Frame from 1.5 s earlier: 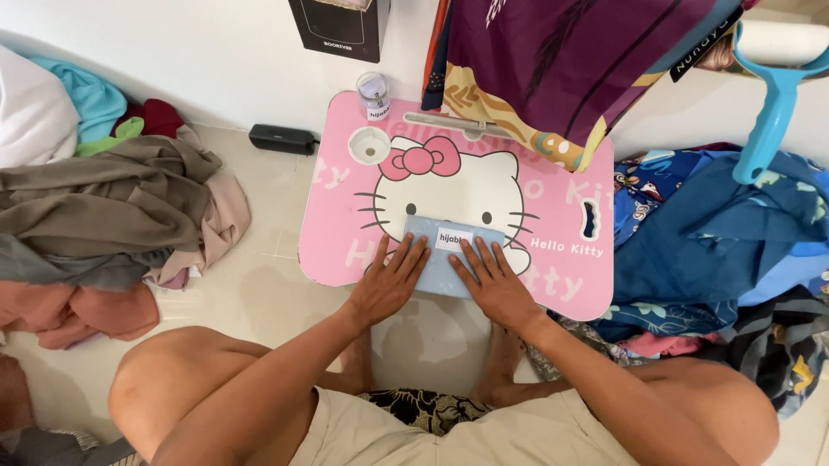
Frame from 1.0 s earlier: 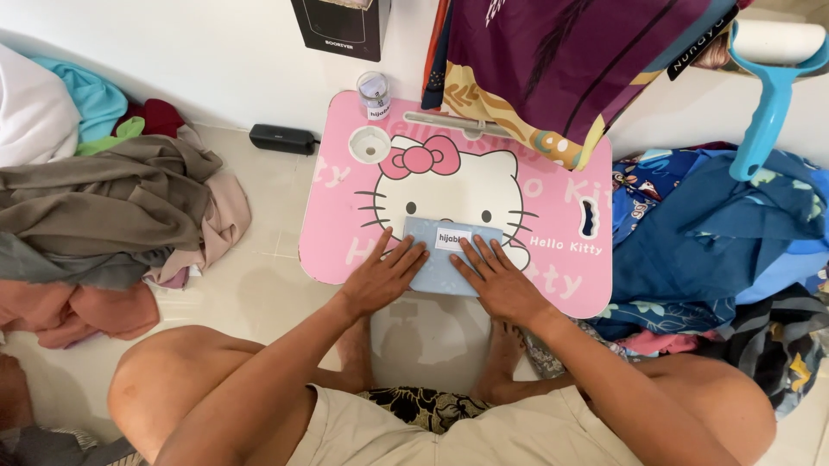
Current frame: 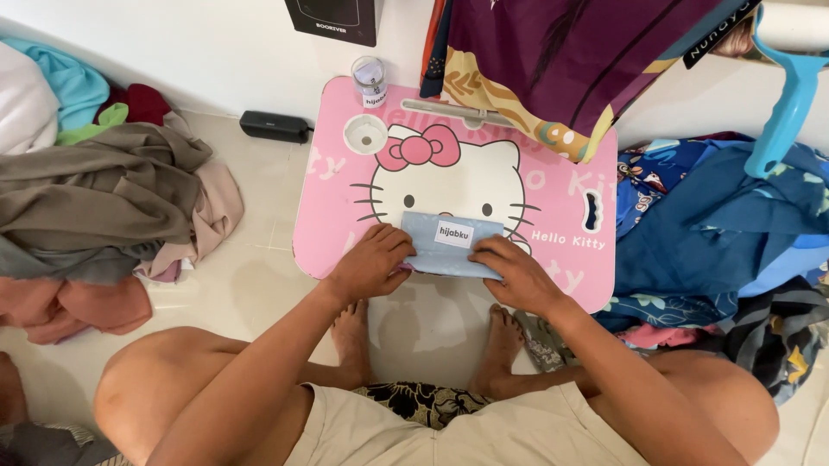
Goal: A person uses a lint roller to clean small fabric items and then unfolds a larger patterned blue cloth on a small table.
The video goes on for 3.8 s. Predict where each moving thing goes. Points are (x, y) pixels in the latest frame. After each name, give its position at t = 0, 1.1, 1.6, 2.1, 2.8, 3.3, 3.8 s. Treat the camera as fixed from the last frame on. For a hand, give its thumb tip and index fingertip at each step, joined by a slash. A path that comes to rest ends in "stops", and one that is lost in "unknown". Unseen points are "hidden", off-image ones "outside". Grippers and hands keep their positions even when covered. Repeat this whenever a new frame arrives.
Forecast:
folded light blue cloth with label: (451, 246) (452, 240) (453, 238) (452, 236) (448, 253) (478, 193) (480, 179)
left hand: (411, 269)/(410, 255) (411, 254)/(411, 235) (412, 238)/(406, 223) (414, 237)/(409, 215) (430, 202)/(432, 162) (492, 155)/(448, 85) (472, 115)/(481, 100)
right hand: (487, 273)/(474, 259) (490, 268)/(483, 250) (494, 241)/(496, 238) (490, 240)/(490, 222) (485, 296)/(439, 225) (487, 249)/(478, 157) (494, 233)/(486, 127)

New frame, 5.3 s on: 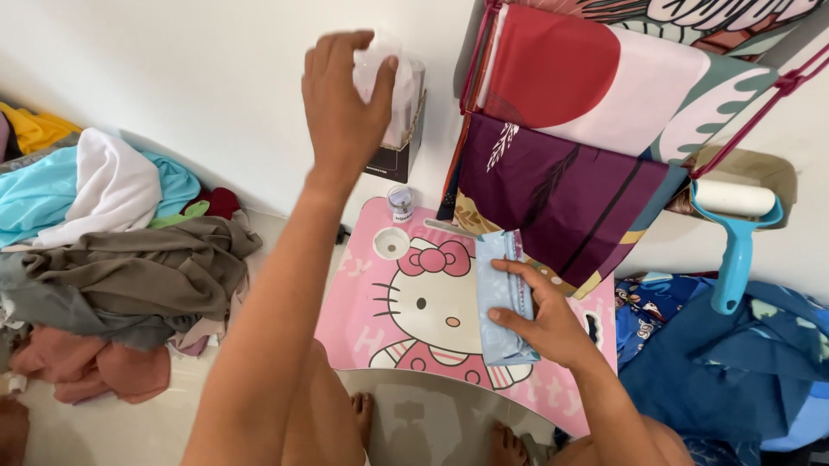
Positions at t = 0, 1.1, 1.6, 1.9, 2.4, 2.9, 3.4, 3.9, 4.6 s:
folded light blue cloth with label: (504, 296) (549, 273) (525, 279) (525, 279) (537, 272) (534, 275) (528, 290) (493, 308) (500, 308)
clear plastic bag: hidden (467, 278) (454, 260) (461, 266) (480, 261) (477, 274) (467, 272) (477, 257) (477, 246)
left hand: (390, 63)/(372, 37) (517, 255)/(516, 258) (505, 291)/(501, 290) (492, 290)/(490, 269) (465, 269)/(469, 262) (469, 270)/(473, 260) (460, 258)/(458, 252) (460, 249)/(463, 244) (484, 267)/(485, 261)
right hand: (492, 317)/(495, 266) (528, 297)/(538, 258) (503, 306)/(506, 284) (509, 294)/(511, 284) (523, 280)/(524, 267) (513, 295)/(519, 275) (516, 315)/(516, 296) (486, 336)/(480, 321) (489, 321)/(497, 286)

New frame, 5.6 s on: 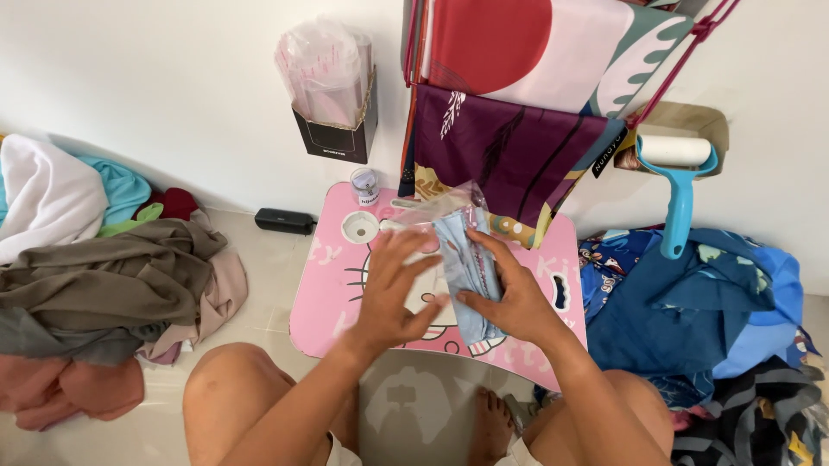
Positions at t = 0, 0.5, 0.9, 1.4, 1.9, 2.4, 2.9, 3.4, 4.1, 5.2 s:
folded light blue cloth with label: (469, 274) (455, 289) (436, 284) (438, 259) (440, 258) (438, 261) (439, 259) (437, 260) (427, 249) (414, 245)
clear plastic bag: (437, 223) (411, 243) (390, 257) (406, 233) (412, 230) (417, 231) (421, 233) (426, 236) (422, 230) (416, 245)
left hand: (451, 295)/(442, 257) (418, 248)/(439, 243) (405, 231)/(398, 228) (403, 235)/(409, 232) (408, 237)/(416, 237) (407, 231)/(413, 229) (412, 231)/(419, 227) (435, 250)/(430, 234) (409, 230)/(412, 225) (388, 224)/(407, 220)
right hand: (458, 297)/(468, 227) (453, 309)/(460, 236) (445, 327)/(464, 230) (462, 290)/(486, 218) (463, 281)/(488, 224) (464, 283)/(483, 226) (463, 284)/(488, 226) (463, 285)/(491, 224) (452, 286)/(496, 222) (446, 277)/(482, 237)

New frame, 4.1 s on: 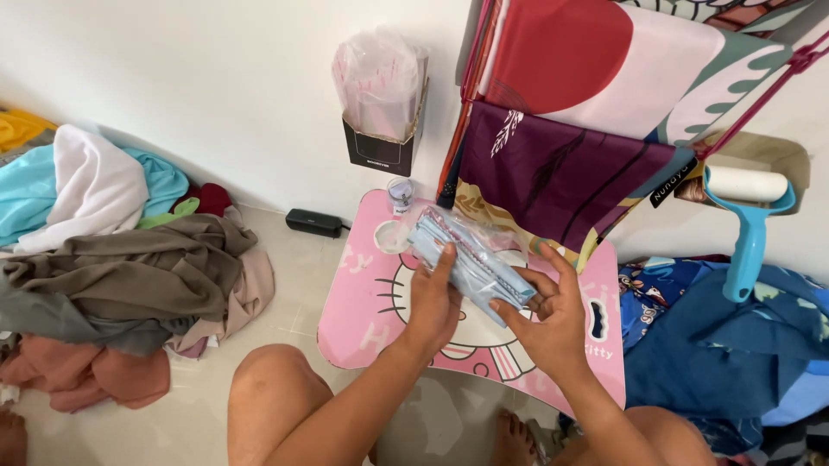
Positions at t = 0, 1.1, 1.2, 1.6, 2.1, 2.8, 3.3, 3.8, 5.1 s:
folded light blue cloth with label: (470, 265) (458, 262) (459, 265) (452, 261) (443, 254) (445, 255) (444, 265) (456, 270) (465, 266)
clear plastic bag: (466, 246) (461, 262) (464, 265) (462, 264) (452, 264) (455, 261) (459, 272) (466, 276) (473, 279)
left hand: (453, 245)/(454, 239) (433, 238)/(448, 234) (436, 240)/(456, 237) (435, 241)/(450, 238) (408, 220)/(432, 220) (414, 225)/(435, 227) (442, 226)/(439, 243) (444, 223)/(445, 245) (410, 232)/(455, 228)
right hand: (495, 307)/(546, 243) (490, 298)/(535, 260) (490, 299)/(540, 258) (488, 302)/(534, 260) (474, 317)/(524, 275) (480, 311)/(459, 286) (482, 325)/(462, 275) (468, 343)/(451, 279) (469, 337)/(446, 294)

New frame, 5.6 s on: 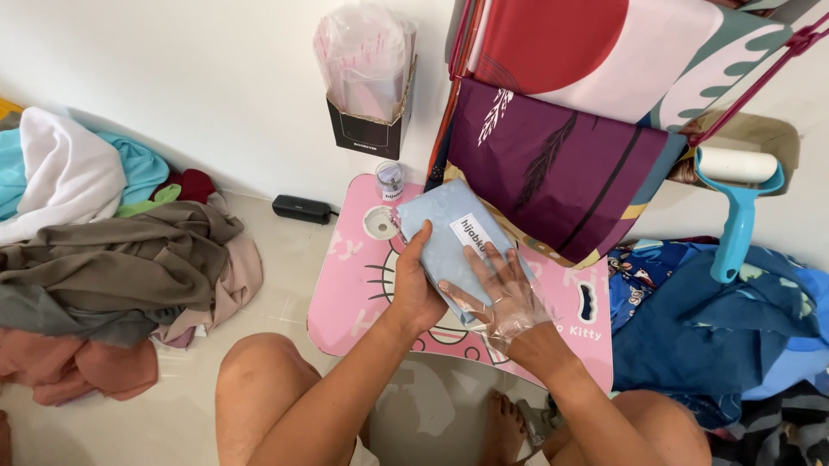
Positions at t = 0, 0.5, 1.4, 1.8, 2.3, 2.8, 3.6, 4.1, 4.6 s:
folded light blue cloth with label: (456, 250) (441, 232) (459, 239) (480, 262) (481, 277) (481, 281) (475, 284) (481, 285) (479, 299)
clear plastic bag: (468, 263) (457, 242) (485, 240) (500, 251) (481, 273) (482, 276) (477, 278) (480, 292) (479, 303)
left hand: (422, 217)/(451, 219) (413, 214)/(426, 215) (456, 250)/(452, 239) (494, 367)/(494, 369) (463, 284)/(454, 264) (462, 281)/(456, 259) (460, 269)/(458, 255) (448, 308)/(456, 306) (450, 339)/(448, 342)
right hand: (466, 311)/(439, 282) (494, 297)/(498, 288) (488, 279)/(480, 267) (503, 275)/(515, 258) (495, 292)/(499, 269) (506, 287)/(512, 265) (512, 276)/(516, 263) (504, 320)/(501, 319) (501, 355)/(496, 351)

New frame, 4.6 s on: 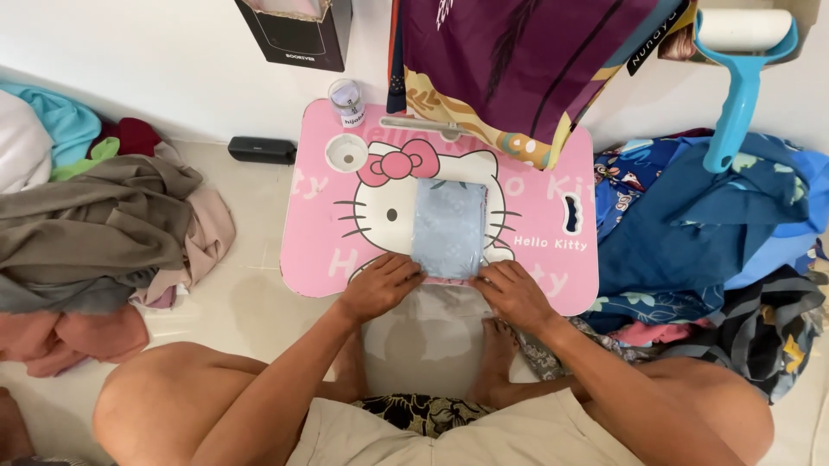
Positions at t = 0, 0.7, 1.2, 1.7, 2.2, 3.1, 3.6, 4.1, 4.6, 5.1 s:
folded light blue cloth with label: (449, 229) (446, 229) (448, 229) (453, 230) (454, 226) (451, 239) (451, 248) (442, 247) (438, 223) (427, 221)
clear plastic bag: (449, 233) (446, 234) (448, 233) (453, 233) (454, 228) (451, 239) (451, 248) (442, 247) (438, 223) (427, 221)
left hand: (420, 275)/(419, 277) (414, 279)/(412, 282) (414, 276)/(413, 270) (411, 272)/(413, 267) (430, 277)/(427, 257) (419, 194)/(418, 197) (420, 198)/(409, 203) (424, 195)/(412, 198) (436, 196)/(420, 177) (425, 219)/(418, 187)
right hand: (478, 284)/(473, 281) (479, 280)/(473, 281) (484, 280)/(481, 270) (494, 275)/(495, 275) (484, 284)/(486, 265) (492, 205)/(494, 199) (483, 205)/(484, 205) (478, 209)/(479, 191) (483, 246)/(486, 237) (423, 211)/(422, 181)

